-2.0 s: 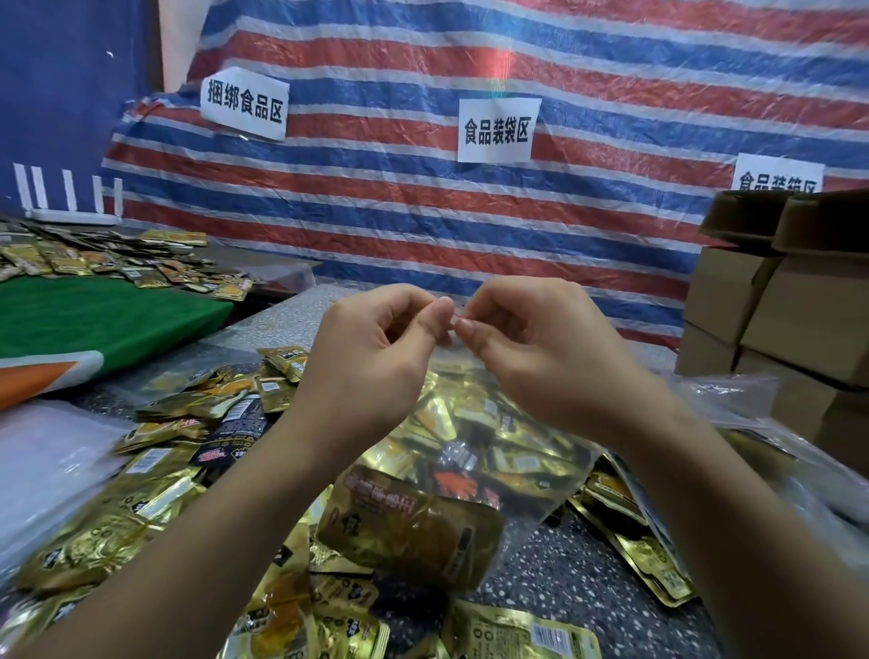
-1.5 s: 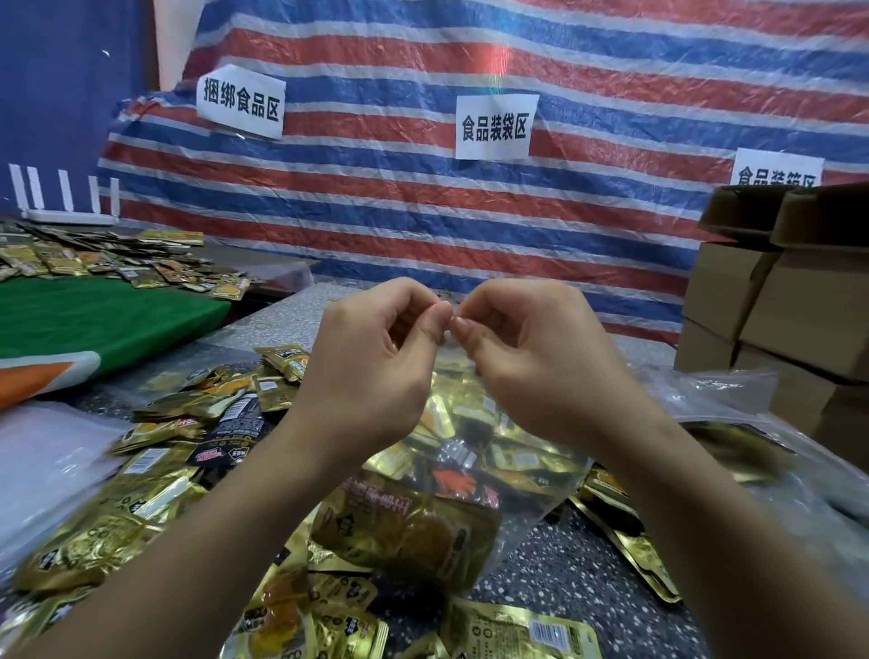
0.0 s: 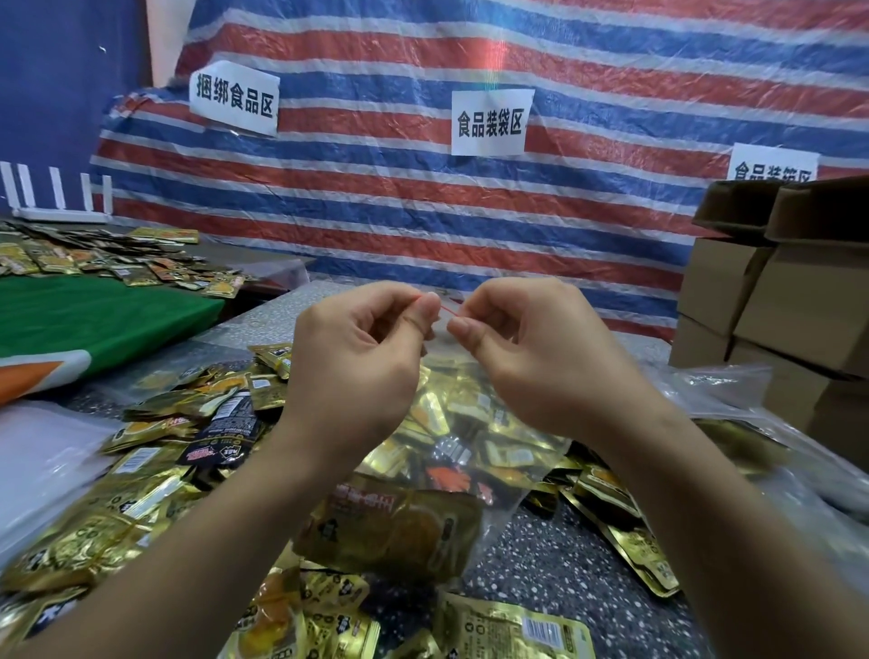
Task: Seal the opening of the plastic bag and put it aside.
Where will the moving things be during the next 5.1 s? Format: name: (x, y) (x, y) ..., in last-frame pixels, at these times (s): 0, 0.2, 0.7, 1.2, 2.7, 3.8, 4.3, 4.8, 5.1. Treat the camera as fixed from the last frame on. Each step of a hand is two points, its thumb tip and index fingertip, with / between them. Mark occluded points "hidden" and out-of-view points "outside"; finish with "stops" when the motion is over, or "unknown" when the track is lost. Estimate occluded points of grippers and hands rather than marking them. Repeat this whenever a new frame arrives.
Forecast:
clear zip bag with gold packets: (428, 455) (423, 452) (441, 452) (434, 436) (422, 448) (443, 452) (427, 507) (549, 333) (539, 357)
left hand: (430, 295)/(441, 317) (420, 286)/(432, 305) (411, 285)/(426, 301) (405, 272)/(419, 297) (412, 302)/(427, 321) (440, 310)/(453, 330) (454, 335)/(459, 350) (418, 307)/(429, 314) (434, 320)/(444, 330)
right hand: (444, 318)/(455, 340) (471, 336)/(474, 361) (539, 383)/(545, 405) (551, 387)/(558, 404) (461, 384)/(491, 415) (453, 367)/(480, 385) (432, 451)/(441, 467) (558, 315)/(549, 324) (566, 355)/(559, 361)

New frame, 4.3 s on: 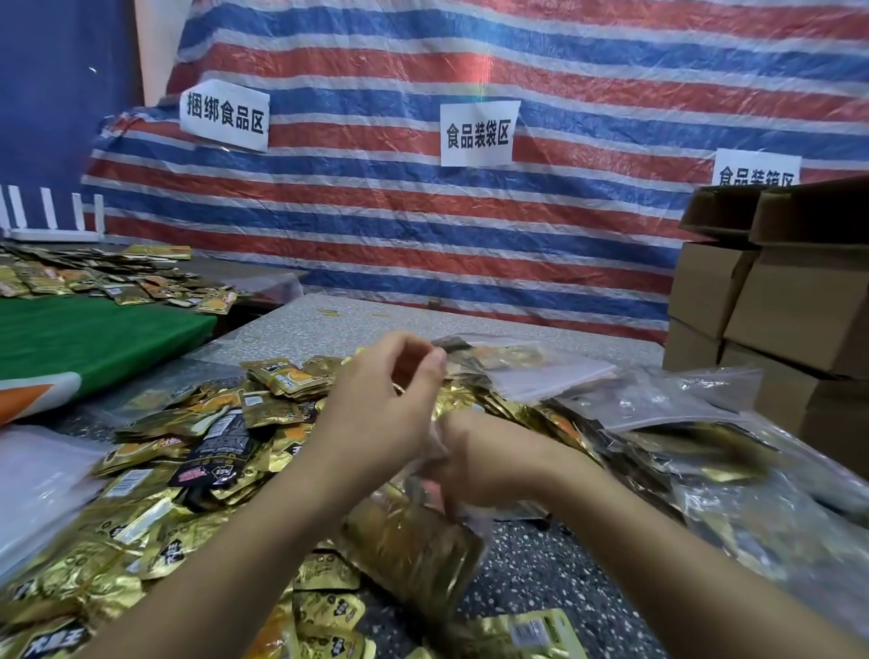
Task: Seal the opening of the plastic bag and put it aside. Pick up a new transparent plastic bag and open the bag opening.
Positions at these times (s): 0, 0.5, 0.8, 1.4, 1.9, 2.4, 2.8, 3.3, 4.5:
clear zip bag with gold packets: (418, 523) (542, 344) (533, 368) stops
clear zip bag: hidden hidden hidden hidden hidden hidden hidden (123, 420) (422, 502)
left hand: (442, 350)/(447, 365) (405, 323)/(415, 330) (421, 336)/(431, 346) (428, 347)/(441, 359) (449, 371)/(458, 393) (265, 377)/(255, 394) (89, 474)/(62, 495) (104, 419)/(99, 451) (416, 449)/(411, 482)
right hand: (424, 465)/(434, 481) (548, 324)/(540, 333) (557, 363)/(552, 370) (625, 336)/(644, 339) (563, 324)/(553, 333) (498, 349)/(479, 389) (466, 377)/(465, 439) (452, 397)/(461, 446) (431, 445)/(421, 467)

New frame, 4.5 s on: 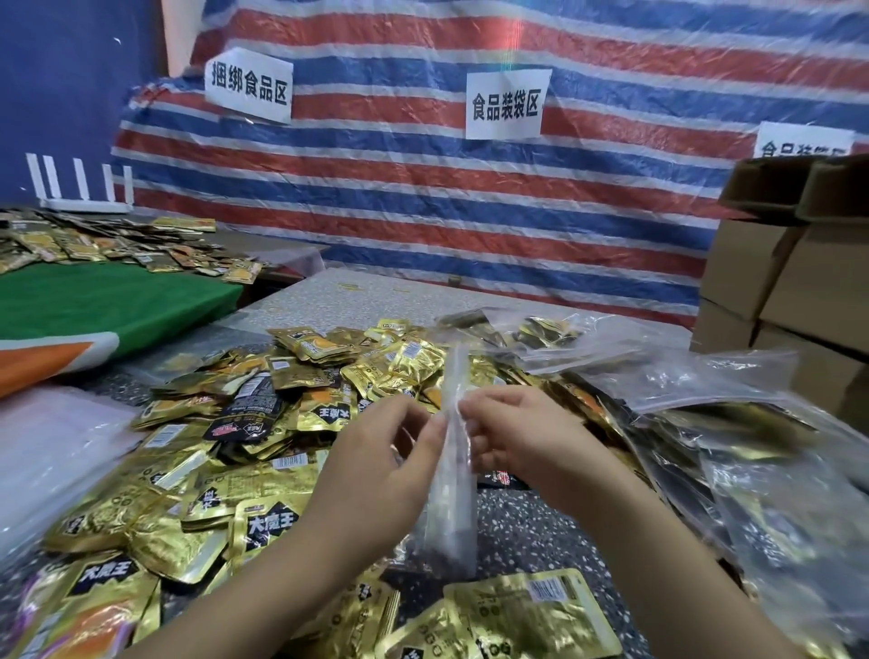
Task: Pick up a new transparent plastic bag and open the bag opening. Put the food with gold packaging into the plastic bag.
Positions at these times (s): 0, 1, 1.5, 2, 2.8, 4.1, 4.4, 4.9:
clear zip bag: (448, 462) (454, 441) (511, 460) (469, 463) (381, 470) (459, 497) (466, 500) (474, 491)
bundle of gold snack packets: (396, 370) (396, 370) (396, 370) (396, 370) (399, 360) (468, 420) (473, 418) (458, 526)
left hand: (445, 409)/(438, 442) (385, 399)/(393, 430) (516, 496)/(499, 453) (418, 398)/(402, 445) (361, 368)/(329, 434) (383, 387)/(371, 448) (405, 404)/(397, 434) (408, 402)/(414, 408)
right hand: (457, 409)/(447, 429) (484, 396)/(484, 418) (500, 387)/(528, 413) (524, 332)/(527, 395) (393, 371)/(415, 376) (474, 428)/(455, 408) (487, 425)/(465, 409) (482, 417)/(481, 414)

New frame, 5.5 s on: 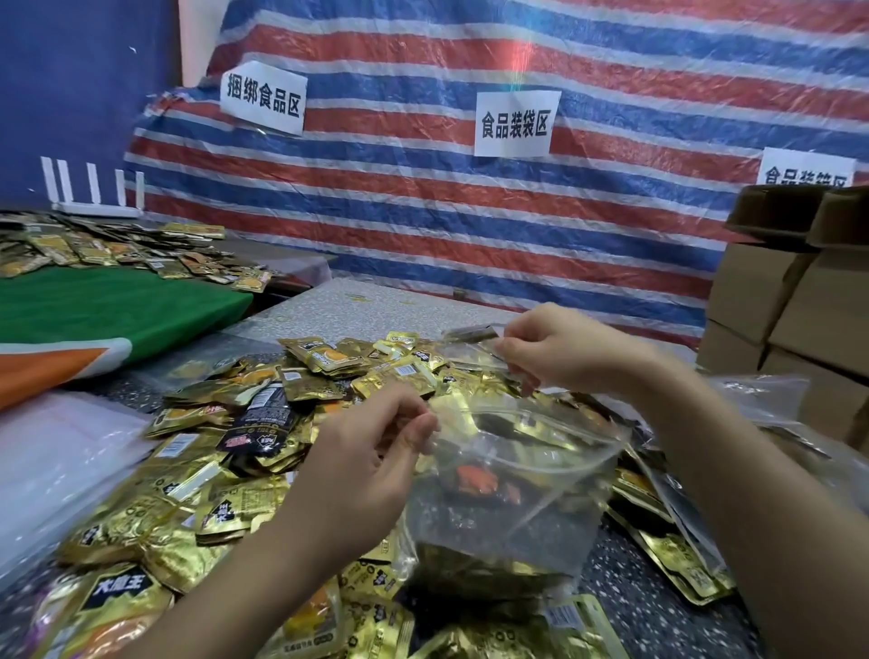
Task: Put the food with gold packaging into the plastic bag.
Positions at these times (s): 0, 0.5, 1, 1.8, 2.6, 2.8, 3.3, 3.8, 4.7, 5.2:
clear zip bag: (502, 510) (499, 513) (480, 508) (504, 518) (504, 530) (506, 529) (499, 534) (507, 563) (514, 536) (516, 513)
bundle of gold snack packets: (482, 577) (467, 561) (441, 553) (492, 577) (488, 588) (489, 590) (481, 595) (481, 615) (490, 596) (496, 581)
bundle of gold snack packets: (396, 380) (396, 380) (382, 380) (482, 371) (476, 407) (473, 406) (467, 422) (476, 426) (495, 402) (598, 390)
left hand: (435, 413)/(436, 428) (434, 426)/(434, 443) (437, 432)/(430, 450) (438, 431)/(440, 448) (430, 434)/(429, 440) (429, 433)/(428, 438) (427, 430)/(429, 446) (457, 454)/(450, 473) (441, 421)/(441, 430) (434, 406)/(434, 421)
right hand: (491, 341)/(512, 374) (437, 380)/(411, 351) (401, 401)/(359, 366) (473, 357)/(458, 372) (452, 416)/(447, 433) (446, 411)/(439, 428) (436, 423)/(431, 430) (458, 391)/(461, 417) (474, 383)/(473, 407) (554, 342)/(545, 327)

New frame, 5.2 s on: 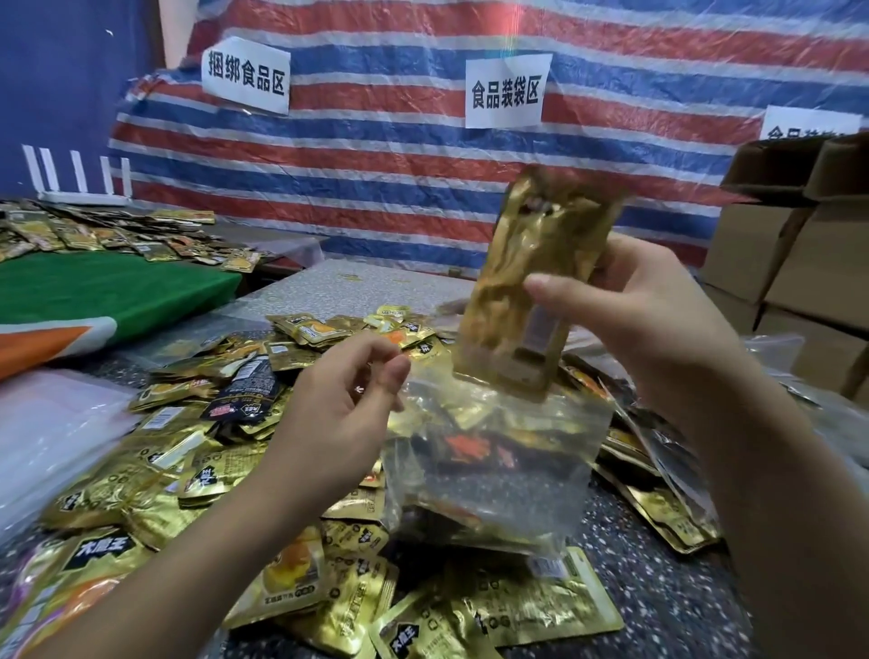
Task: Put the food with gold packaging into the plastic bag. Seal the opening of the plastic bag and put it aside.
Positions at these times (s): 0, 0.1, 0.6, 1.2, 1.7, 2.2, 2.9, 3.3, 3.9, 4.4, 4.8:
clear zip bag: (492, 462) (488, 458) (482, 486) (509, 412) (531, 396) (504, 388) (497, 402) (499, 396) (489, 381) (457, 340) (447, 348)
bundle of gold snack packets: (468, 526) (467, 521) (462, 535) (484, 488) (502, 475) (451, 473) (450, 474) (450, 475) (444, 476) (407, 438) (393, 449)
bundle of gold snack packets: (532, 283) (522, 336) (516, 450) (515, 447) (535, 446) (489, 436) (489, 441) (487, 436) (480, 437) (438, 407) (425, 414)
left hand: (405, 358)/(408, 375) (398, 352)/(404, 368) (441, 382)/(442, 388) (467, 258)/(466, 274) (522, 245)/(518, 234) (489, 218)/(514, 261) (483, 224)/(494, 268) (480, 216)/(493, 264) (458, 203)/(472, 242) (402, 187)/(421, 216) (397, 169)/(418, 200)
right hand: (527, 286)/(518, 272) (515, 339)/(503, 326) (499, 438)/(531, 434) (541, 290)/(550, 291) (544, 278)/(555, 305) (518, 241)/(526, 276) (487, 240)/(494, 261) (497, 246)/(502, 264) (513, 254)/(524, 275) (561, 293)/(562, 309) (566, 292)/(577, 308)

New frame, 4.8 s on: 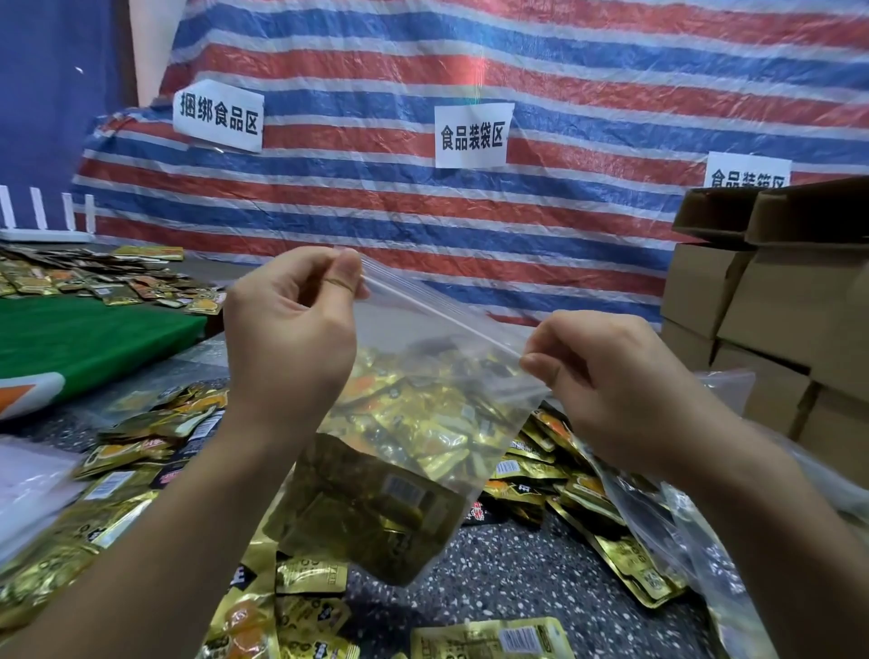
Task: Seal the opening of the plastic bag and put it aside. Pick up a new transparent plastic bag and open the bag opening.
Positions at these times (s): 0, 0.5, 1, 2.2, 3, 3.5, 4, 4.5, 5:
clear zip bag: (401, 421) (413, 413) (424, 442) (495, 357) stops
bundle of gold snack packets: (346, 530) (364, 521) (376, 536) hidden hidden hidden hidden hidden hidden
bundle of gold snack packets: (380, 489) (397, 480) (409, 498) hidden hidden hidden hidden hidden hidden
empty clear zip bag: hidden hidden hidden hidden hidden hidden hidden (162, 383) (410, 456)
left hand: (349, 246)/(370, 274) (367, 252)/(378, 281) (416, 292)/(425, 318) (370, 287)/(389, 293) (425, 318)/(396, 389) (167, 383)/(145, 403) (69, 472)/(31, 480) (136, 376)/(155, 354) (449, 447)/(470, 390)
right hand: (519, 356)/(529, 373) (528, 354)/(536, 372) (419, 391)/(433, 341) (538, 352)/(544, 359) (468, 355)/(462, 389) (455, 369)/(446, 409) (460, 365)/(453, 449) (441, 402)/(435, 435) (464, 379)/(445, 409)

